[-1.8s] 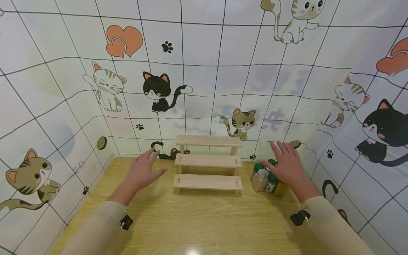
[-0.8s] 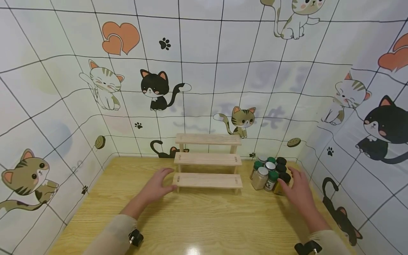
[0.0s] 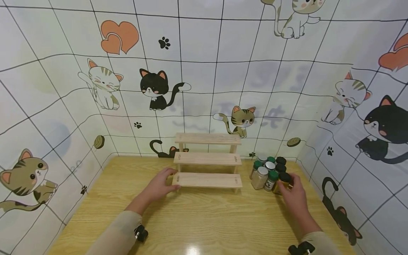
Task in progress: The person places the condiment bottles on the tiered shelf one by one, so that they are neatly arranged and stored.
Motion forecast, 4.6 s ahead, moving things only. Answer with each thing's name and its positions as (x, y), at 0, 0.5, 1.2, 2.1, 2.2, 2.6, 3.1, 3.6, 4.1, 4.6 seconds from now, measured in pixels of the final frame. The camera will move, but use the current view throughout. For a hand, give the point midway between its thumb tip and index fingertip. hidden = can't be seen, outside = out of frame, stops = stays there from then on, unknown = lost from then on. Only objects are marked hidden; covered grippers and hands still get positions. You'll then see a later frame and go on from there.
black-capped jar of yellow spice: (282, 183) (284, 183) (285, 179) (267, 161) (264, 158) (251, 148) (233, 138) (216, 130) (201, 128) (195, 128)
right hand: (286, 178) (288, 179) (289, 173) (270, 154) (267, 152) (254, 141) (235, 132) (218, 123) (202, 120) (196, 119)

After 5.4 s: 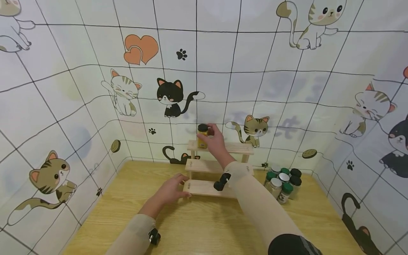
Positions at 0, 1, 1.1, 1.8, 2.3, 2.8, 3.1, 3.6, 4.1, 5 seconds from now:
green-capped labeled spice bottle: (285, 193) (285, 193) (285, 193) (285, 193) (285, 193) (285, 193) (285, 192) (285, 192) (289, 192) (290, 180)
right hand: (203, 129) (212, 135) (216, 137) (248, 159) (287, 176) (291, 187) (290, 187) (290, 189) (293, 188) (293, 175)

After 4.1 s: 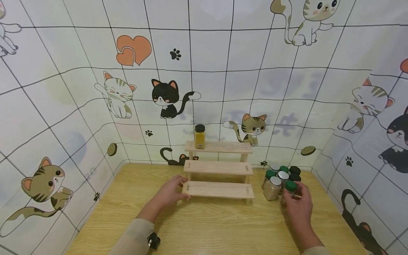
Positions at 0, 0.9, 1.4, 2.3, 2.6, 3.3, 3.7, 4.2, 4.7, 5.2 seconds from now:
green-capped labeled spice bottle: (288, 191) (289, 179) (271, 166) (239, 146) (232, 141) (222, 138) stops
right hand: (293, 186) (292, 173) (274, 160) (240, 139) (233, 133) (224, 131) (221, 131) (221, 133) (235, 136) (258, 146)

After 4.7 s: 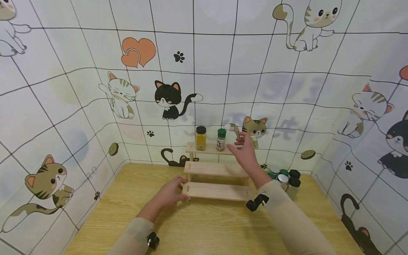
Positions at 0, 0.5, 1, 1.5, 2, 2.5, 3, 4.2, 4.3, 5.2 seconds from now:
silver-capped jar of beige spice: (274, 190) (274, 190) (274, 190) (274, 190) (273, 193) (272, 193) (272, 192) (264, 169) (263, 168) (248, 146)
right hand: (236, 139) (258, 148) (276, 167) (279, 181) (276, 185) (275, 187) (275, 185) (268, 161) (267, 159) (252, 138)

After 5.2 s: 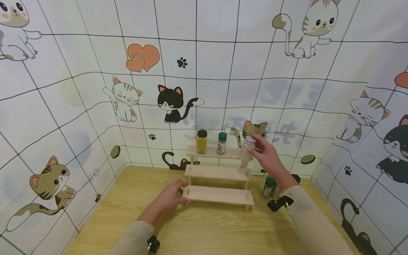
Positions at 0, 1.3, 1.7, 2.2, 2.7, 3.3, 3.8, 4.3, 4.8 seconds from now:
silver-capped jar of beige spice: (248, 149) (240, 143) stops
right hand: (253, 142) (245, 137) (245, 137) (254, 145) (266, 158) (286, 169) (296, 179) (298, 186) (296, 188)

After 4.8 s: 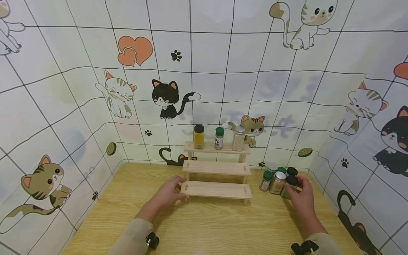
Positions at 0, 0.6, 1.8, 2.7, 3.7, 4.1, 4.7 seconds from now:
black-capped jar of gray-green spice: (289, 187) (293, 187) (258, 163) (222, 155) (199, 157) stops
right hand: (294, 181) (298, 180) (261, 156) (223, 148) (200, 150) stops

